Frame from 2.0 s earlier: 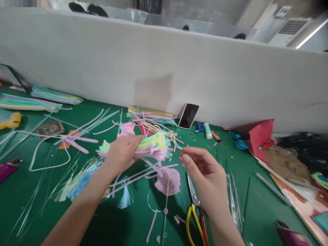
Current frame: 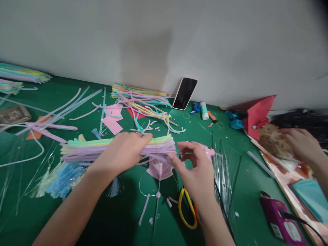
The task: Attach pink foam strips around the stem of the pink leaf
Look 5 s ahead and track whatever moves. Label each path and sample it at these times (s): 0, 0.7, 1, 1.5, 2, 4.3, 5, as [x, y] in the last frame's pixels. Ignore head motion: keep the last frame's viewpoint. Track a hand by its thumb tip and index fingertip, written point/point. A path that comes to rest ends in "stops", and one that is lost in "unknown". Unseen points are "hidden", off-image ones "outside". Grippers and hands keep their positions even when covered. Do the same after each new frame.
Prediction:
bundle of pastel pipe cleaners: [119, 149] [130, 141] [131, 140] [130, 140] [125, 140] hidden [93, 155]
lilac pipe cleaner: hidden hidden hidden hidden hidden [171, 156] [135, 163]
left hand: [138, 148]/[146, 143] [141, 142]/[146, 138] [139, 141]/[146, 134] [138, 141]/[146, 135] [137, 138]/[146, 133] unknown
right hand: [170, 154]/[177, 146] [176, 153]/[178, 153] [177, 153]/[180, 158] [173, 151]/[180, 145] [173, 148]/[175, 142] [217, 153]/[219, 155] [177, 146]/[176, 144]

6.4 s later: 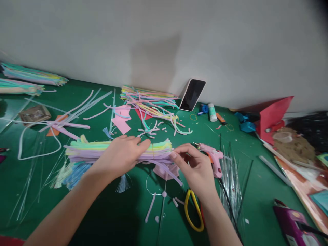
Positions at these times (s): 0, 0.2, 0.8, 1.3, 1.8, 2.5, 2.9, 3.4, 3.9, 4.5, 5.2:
bundle of pastel pipe cleaners: [120, 151] [118, 151] [83, 151] [105, 141] [132, 145] [122, 156] [129, 146] [147, 145] [144, 146] [146, 146] [149, 145]
lilac pipe cleaner: hidden [137, 155] [211, 146] [174, 147] hidden hidden hidden hidden hidden hidden hidden
left hand: [135, 154]/[143, 150] [134, 153]/[140, 149] [101, 147]/[108, 139] [109, 143]/[117, 134] [136, 147]/[143, 137] [139, 156]/[144, 152] [148, 151]/[149, 133] [151, 149]/[156, 133] [148, 146]/[151, 139] [159, 151]/[158, 142] [158, 148]/[161, 141]
right hand: [172, 153]/[172, 156] [182, 151]/[182, 154] [264, 157]/[266, 157] [210, 156]/[209, 160] [174, 166]/[174, 160] [175, 156]/[176, 160] [175, 163]/[177, 151] [153, 171]/[175, 138] [174, 173]/[172, 170] [181, 168]/[177, 166] [189, 168]/[185, 167]

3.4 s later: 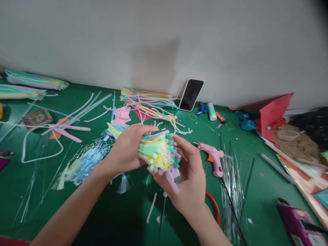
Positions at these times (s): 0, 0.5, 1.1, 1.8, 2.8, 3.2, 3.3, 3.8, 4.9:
bundle of pastel pipe cleaners: [146, 145] [143, 146] [145, 146] [148, 145] [146, 141] [110, 145] [104, 148] [119, 139] [146, 142]
lilac pipe cleaner: hidden hidden hidden hidden [245, 165] [253, 182] [219, 169] [150, 164] hidden
left hand: [150, 149]/[155, 133] [147, 146]/[149, 139] [158, 151]/[156, 142] [157, 147]/[160, 140] [155, 145]/[164, 137] [135, 139]/[140, 132] [134, 139]/[137, 134] [137, 139]/[142, 127] [148, 134]/[154, 132]
right hand: [151, 171]/[173, 137] [172, 172]/[170, 168] [179, 166]/[175, 165] [188, 166]/[183, 166] [269, 167]/[266, 164] [299, 177]/[287, 175] [261, 164]/[256, 163] [176, 161]/[174, 166] [173, 174]/[176, 170]

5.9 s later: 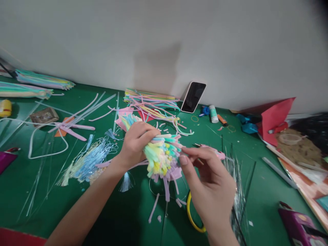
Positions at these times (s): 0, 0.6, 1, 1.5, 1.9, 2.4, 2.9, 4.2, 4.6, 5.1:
bundle of pastel pipe cleaners: [153, 143] [150, 141] [148, 138] [155, 142] [157, 142] [158, 141] [132, 145] [131, 147] [133, 146] [141, 142]
left hand: [158, 139]/[162, 137] [155, 136]/[157, 133] [151, 132]/[152, 132] [161, 138]/[165, 135] [159, 136]/[162, 134] [165, 140]/[168, 133] [156, 150]/[157, 142] [161, 143]/[153, 143] [162, 143]/[158, 136] [149, 149]/[152, 133]
right hand: [181, 159]/[181, 152] [166, 163]/[176, 145] [166, 164]/[171, 154] [176, 171]/[175, 168] [176, 172]/[175, 169] [178, 177]/[175, 173] [194, 177]/[182, 163] [171, 155]/[180, 141] [163, 148]/[169, 144] [159, 163]/[172, 148]

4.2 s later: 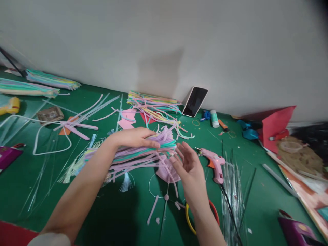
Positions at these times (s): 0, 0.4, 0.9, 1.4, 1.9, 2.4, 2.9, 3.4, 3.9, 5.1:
bundle of pastel pipe cleaners: [133, 148] [135, 147] [143, 143] [143, 143] [145, 142] [142, 146] [141, 151] [138, 160] [138, 161] [145, 162]
left hand: [162, 145]/[154, 145] [163, 144]/[160, 138] [150, 150]/[153, 134] [149, 159]/[157, 141] [142, 152]/[145, 148] [139, 154]/[138, 151] [136, 151]/[136, 152] [142, 162]/[136, 162] [141, 161]/[135, 161] [144, 165]/[143, 165]
right hand: [172, 157]/[181, 143] [164, 150]/[170, 146] [160, 164]/[173, 151] [153, 156]/[168, 142] [152, 159]/[165, 149] [153, 164]/[162, 157] [174, 159]/[179, 149] [163, 155]/[163, 150] [166, 159]/[169, 151] [179, 163]/[169, 165]

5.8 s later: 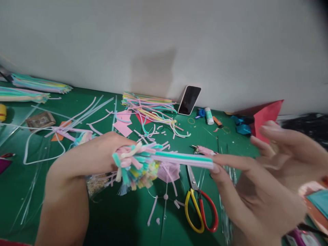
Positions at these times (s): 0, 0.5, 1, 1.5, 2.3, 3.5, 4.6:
bundle of pastel pipe cleaners: [126, 159] [117, 148] [119, 149] [115, 147] stops
left hand: [131, 162]/[125, 164] [123, 148]/[133, 147] [127, 149]/[136, 148] [131, 143]/[135, 144] [125, 148]/[133, 142] [124, 149]/[134, 144] [127, 150]/[135, 144]
right hand: [214, 166]/[211, 163] [189, 179]/[198, 157] [185, 174]/[192, 160] [183, 163]/[183, 159] [178, 157]/[188, 152] [180, 157]/[185, 159] [173, 148]/[172, 150]

